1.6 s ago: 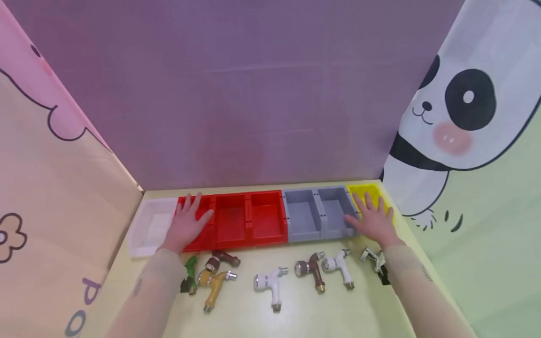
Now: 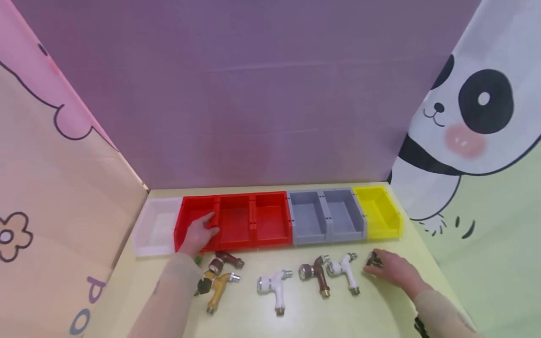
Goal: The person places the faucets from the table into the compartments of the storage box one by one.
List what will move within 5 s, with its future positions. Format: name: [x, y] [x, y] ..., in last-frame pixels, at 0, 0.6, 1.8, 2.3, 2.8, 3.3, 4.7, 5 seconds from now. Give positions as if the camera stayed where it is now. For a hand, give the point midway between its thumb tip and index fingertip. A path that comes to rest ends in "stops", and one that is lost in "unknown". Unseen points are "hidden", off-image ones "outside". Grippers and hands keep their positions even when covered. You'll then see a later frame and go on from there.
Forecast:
small silver faucet: [374, 260] [373, 260] [376, 244] [378, 217] [379, 211] [377, 209] [371, 212] [371, 212]
right hand: [371, 260] [370, 262] [370, 248] [372, 222] [374, 217] [372, 215] [346, 246] [341, 266]

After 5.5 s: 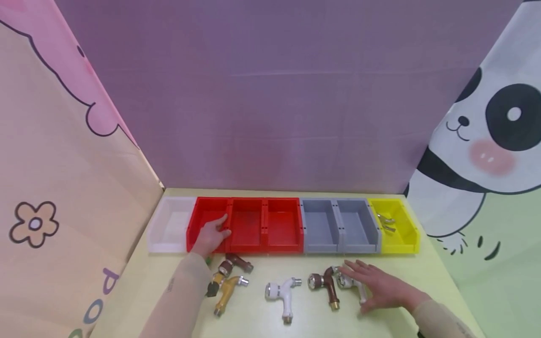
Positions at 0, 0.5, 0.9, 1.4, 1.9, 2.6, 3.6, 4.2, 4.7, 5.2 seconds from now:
white faucet: [354, 282] [355, 283] [354, 280] [356, 272] [358, 253] [360, 238] [361, 223] [361, 219] stops
right hand: [350, 289] [352, 292] [351, 289] [351, 280] [353, 262] [355, 248] [355, 231] [354, 226] unknown

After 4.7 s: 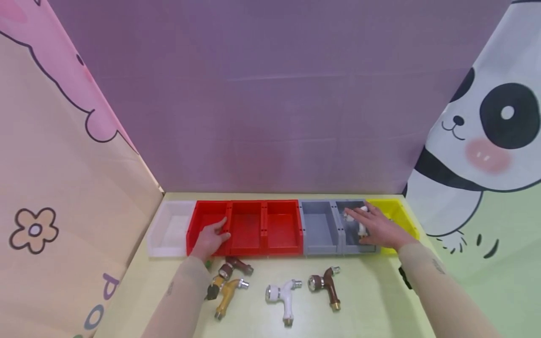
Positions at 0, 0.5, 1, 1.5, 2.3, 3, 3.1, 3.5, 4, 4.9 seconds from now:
brown faucet: [326, 283] [326, 283] [326, 283] [326, 283] [326, 283] [326, 283] [326, 283] [327, 286] [326, 286] [324, 254]

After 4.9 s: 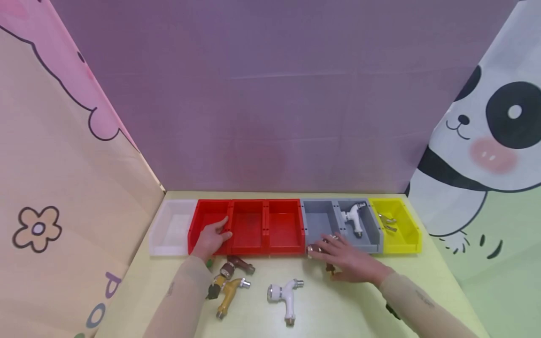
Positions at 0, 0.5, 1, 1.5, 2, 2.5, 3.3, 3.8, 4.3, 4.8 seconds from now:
brown faucet: [325, 253] [325, 243] [325, 233] [324, 229] [324, 225] [322, 222] [318, 220] stops
right hand: [320, 266] [320, 255] [322, 244] [321, 238] [320, 234] [319, 231] [328, 228] [344, 219] [344, 225] [344, 226]

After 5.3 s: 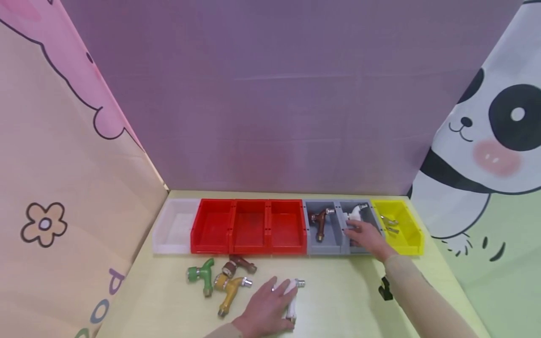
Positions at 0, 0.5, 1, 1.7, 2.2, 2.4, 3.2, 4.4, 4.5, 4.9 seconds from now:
white faucet: [290, 295] [288, 292] [288, 271] [283, 237] [284, 226] [285, 223] [288, 219] [287, 228] stops
left hand: [298, 308] [296, 307] [295, 285] [288, 252] [290, 239] [290, 237] [292, 234] [262, 277] [258, 284] [248, 304]

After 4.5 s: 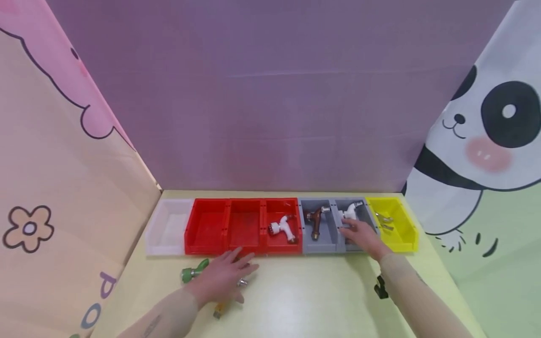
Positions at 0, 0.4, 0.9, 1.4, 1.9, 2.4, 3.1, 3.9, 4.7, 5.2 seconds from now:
yellow faucet: [221, 307] [226, 298] [231, 290] [236, 290] [240, 272] [238, 241] [241, 228] [243, 224] [247, 225] [248, 224]
left hand: [254, 285] [244, 305] [234, 310] [241, 308] [251, 284] [247, 251] [250, 237] [253, 232] [256, 236] [246, 258]

